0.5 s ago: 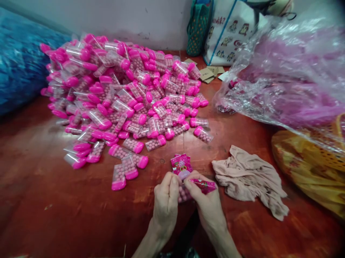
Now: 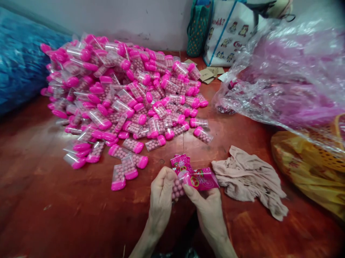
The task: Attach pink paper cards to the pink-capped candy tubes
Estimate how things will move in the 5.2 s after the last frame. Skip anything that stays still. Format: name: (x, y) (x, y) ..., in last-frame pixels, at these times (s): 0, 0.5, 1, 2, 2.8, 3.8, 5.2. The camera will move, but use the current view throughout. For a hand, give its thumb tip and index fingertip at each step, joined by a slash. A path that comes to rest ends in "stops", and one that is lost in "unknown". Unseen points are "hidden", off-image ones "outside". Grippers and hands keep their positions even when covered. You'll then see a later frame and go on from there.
pink-capped candy tube: (180, 188) (189, 187) (188, 182) (184, 178) (180, 178) (175, 174) (178, 177)
pink printed card sleeve: (203, 180) (192, 162) (190, 161) (187, 159) (180, 160) (175, 160) (180, 159)
left hand: (172, 172)/(177, 184) (191, 187)/(193, 174) (192, 188)/(185, 169) (189, 183)/(186, 173) (184, 181)/(181, 174) (178, 178)/(172, 169) (182, 182)/(175, 170)
right hand: (186, 186)/(185, 179) (197, 174)/(194, 168) (203, 184)/(197, 172) (194, 176)/(191, 181) (187, 177)/(186, 183) (185, 180)/(181, 184) (189, 180)/(182, 175)

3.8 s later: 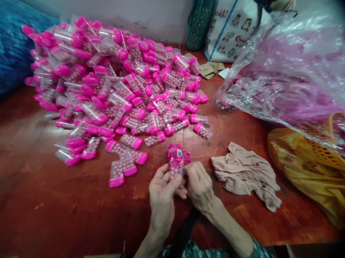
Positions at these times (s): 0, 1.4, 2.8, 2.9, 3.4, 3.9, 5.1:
pink-capped candy tube: (176, 171) (179, 173) (179, 168) (179, 168) (173, 168) (177, 167) (184, 184)
pink printed card sleeve: (176, 156) (180, 155) (181, 152) (180, 152) (168, 152) (168, 153) (176, 165)
left hand: (179, 174)/(172, 165) (184, 178)/(176, 166) (183, 174)/(176, 161) (182, 173)/(176, 161) (180, 170)/(177, 160) (176, 168)/(174, 158) (178, 172)/(178, 174)
right hand: (185, 176)/(181, 180) (190, 176)/(183, 171) (185, 165)/(183, 162) (186, 163)/(181, 160) (180, 170)/(175, 162) (182, 176)/(180, 161) (183, 188)/(179, 179)

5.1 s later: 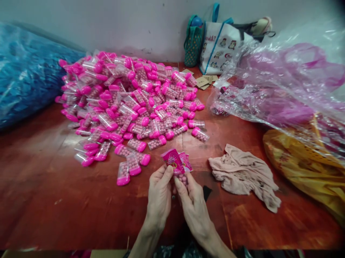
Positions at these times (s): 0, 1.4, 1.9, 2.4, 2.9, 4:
pink-capped candy tube: (181, 178) (183, 177) (181, 176) (180, 176) (186, 177) (185, 170)
pink printed card sleeve: (174, 162) (177, 163) (174, 163) (172, 162) (174, 161) (181, 155)
left hand: (175, 167)/(175, 169) (173, 160)/(171, 168) (169, 154)/(168, 160) (167, 154)/(166, 161) (179, 179)/(177, 161) (182, 164)/(185, 163)
right hand: (180, 182)/(177, 175) (185, 168)/(181, 177) (183, 166)/(183, 179) (182, 166)/(179, 178) (186, 165)/(184, 179) (182, 170)/(179, 179)

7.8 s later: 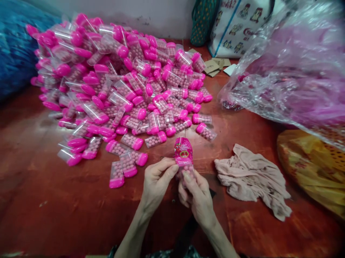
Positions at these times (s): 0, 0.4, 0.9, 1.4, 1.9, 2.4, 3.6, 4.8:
pink-capped candy tube: (186, 171) (184, 172) (186, 171) (185, 174) (182, 176) (184, 176) (181, 175) (183, 178)
left hand: (176, 168)/(181, 166) (174, 168)/(180, 169) (176, 168)/(181, 165) (174, 170)/(179, 169) (174, 170)/(176, 177) (176, 172)/(178, 178) (173, 166)/(178, 162) (172, 172)/(174, 179)
right hand: (185, 173)/(181, 181) (183, 172)/(180, 180) (185, 172)/(180, 179) (185, 175)/(179, 183) (183, 177)/(177, 185) (184, 178)/(183, 188) (181, 177)/(177, 183) (183, 181)/(177, 187)

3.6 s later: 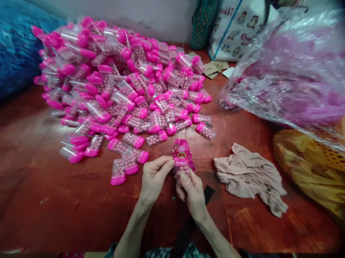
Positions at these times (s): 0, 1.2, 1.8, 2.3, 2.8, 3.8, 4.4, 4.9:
pink-capped candy tube: (182, 171) (184, 174) (185, 176) (183, 178) (187, 181) (188, 182) (193, 184) (193, 182)
pink printed card sleeve: (181, 151) (182, 154) (184, 155) (180, 158) (190, 157) (212, 175) (219, 179) (216, 178)
left hand: (175, 163)/(179, 159) (174, 169)/(175, 175) (176, 171)/(176, 179) (177, 168)/(183, 166) (188, 174)/(194, 171) (199, 189)/(198, 187) (202, 190)/(202, 190) (202, 190)/(201, 190)
right hand: (182, 173)/(178, 180) (184, 177)/(178, 182) (185, 178)/(180, 183) (179, 181)/(178, 189) (188, 179)/(181, 180) (197, 174)/(198, 175) (201, 173)/(204, 174) (197, 176)/(198, 168)

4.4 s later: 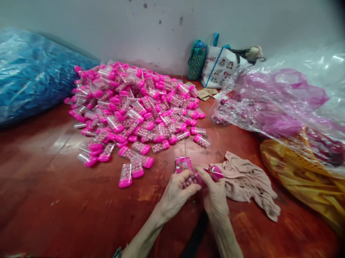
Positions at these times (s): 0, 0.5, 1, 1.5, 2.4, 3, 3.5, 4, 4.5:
pink-capped candy tube: (192, 180) (192, 179) (193, 182) (187, 181) (190, 179) (195, 175) (194, 175) (192, 171) (193, 184)
pink printed card sleeve: (212, 173) (210, 174) (215, 178) (205, 175) (209, 168) (214, 166) (210, 168) (207, 159) (200, 161)
left hand: (200, 185)/(199, 185) (199, 184)/(199, 185) (198, 180)/(199, 176) (190, 173)/(190, 176) (193, 177)/(196, 174) (197, 181)/(199, 173) (193, 180)/(196, 176) (192, 177)/(192, 169) (191, 177)/(193, 172)
right hand: (198, 169)/(200, 171) (194, 172)/(195, 168) (202, 171)/(204, 176) (230, 166)/(221, 167) (196, 169)/(194, 170) (204, 167)/(200, 165) (193, 167)/(191, 164) (197, 169)/(194, 166) (198, 177)/(191, 180)

